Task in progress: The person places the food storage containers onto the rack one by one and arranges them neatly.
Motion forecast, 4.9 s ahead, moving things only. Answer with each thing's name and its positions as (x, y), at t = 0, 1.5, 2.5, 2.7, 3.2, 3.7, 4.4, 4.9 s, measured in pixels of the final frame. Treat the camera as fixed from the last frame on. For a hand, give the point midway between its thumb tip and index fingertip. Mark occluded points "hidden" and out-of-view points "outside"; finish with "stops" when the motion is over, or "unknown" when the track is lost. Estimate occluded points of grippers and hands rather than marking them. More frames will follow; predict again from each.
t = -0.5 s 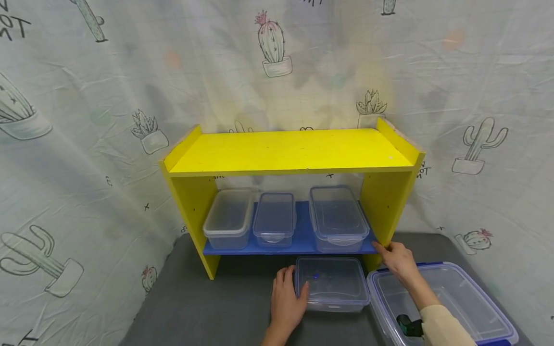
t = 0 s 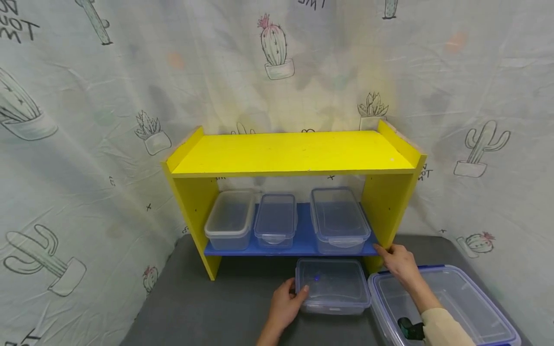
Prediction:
medium clear container with blue lid valve: (333, 285) (324, 301) (330, 304) (330, 306) (328, 303) (334, 306) (321, 282) (294, 259)
left hand: (301, 286) (291, 293) (294, 287) (295, 289) (289, 291) (290, 291) (271, 275) (240, 265)

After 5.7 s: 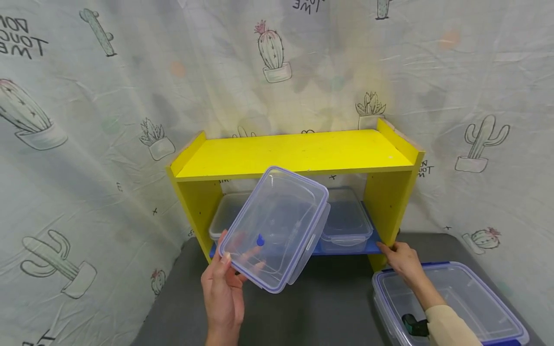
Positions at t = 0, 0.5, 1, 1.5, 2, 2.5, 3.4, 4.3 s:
medium clear container with blue lid valve: (275, 230) (266, 221) (249, 201) (237, 179) (226, 167) (218, 158) (220, 155) (222, 151)
left hand: (224, 242) (210, 238) (203, 226) (190, 205) (179, 191) (172, 179) (183, 174) (225, 159)

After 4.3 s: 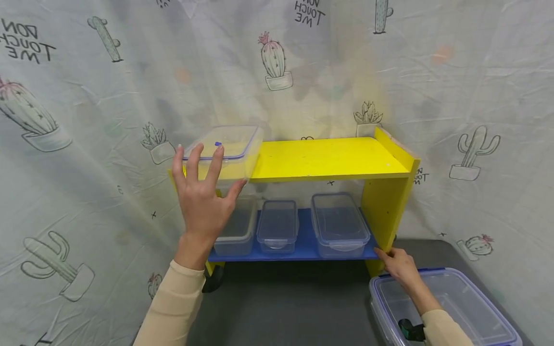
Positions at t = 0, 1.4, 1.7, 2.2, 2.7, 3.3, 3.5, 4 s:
left hand: (229, 162) (231, 154) (210, 168) (173, 211) (171, 236) (196, 254) (199, 255) (204, 256)

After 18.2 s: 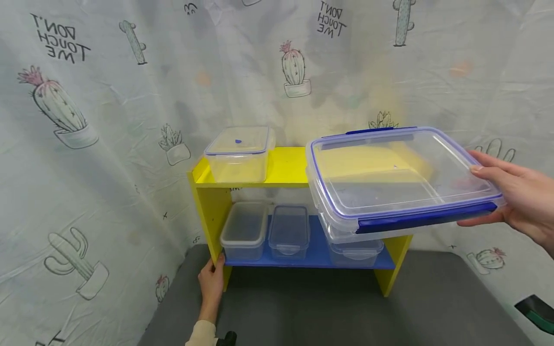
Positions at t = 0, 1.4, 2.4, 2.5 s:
large clear container with dark blue latches: (398, 185) (383, 165) (367, 158) (366, 157)
right hand: (471, 155) (445, 139) (428, 130) (427, 130)

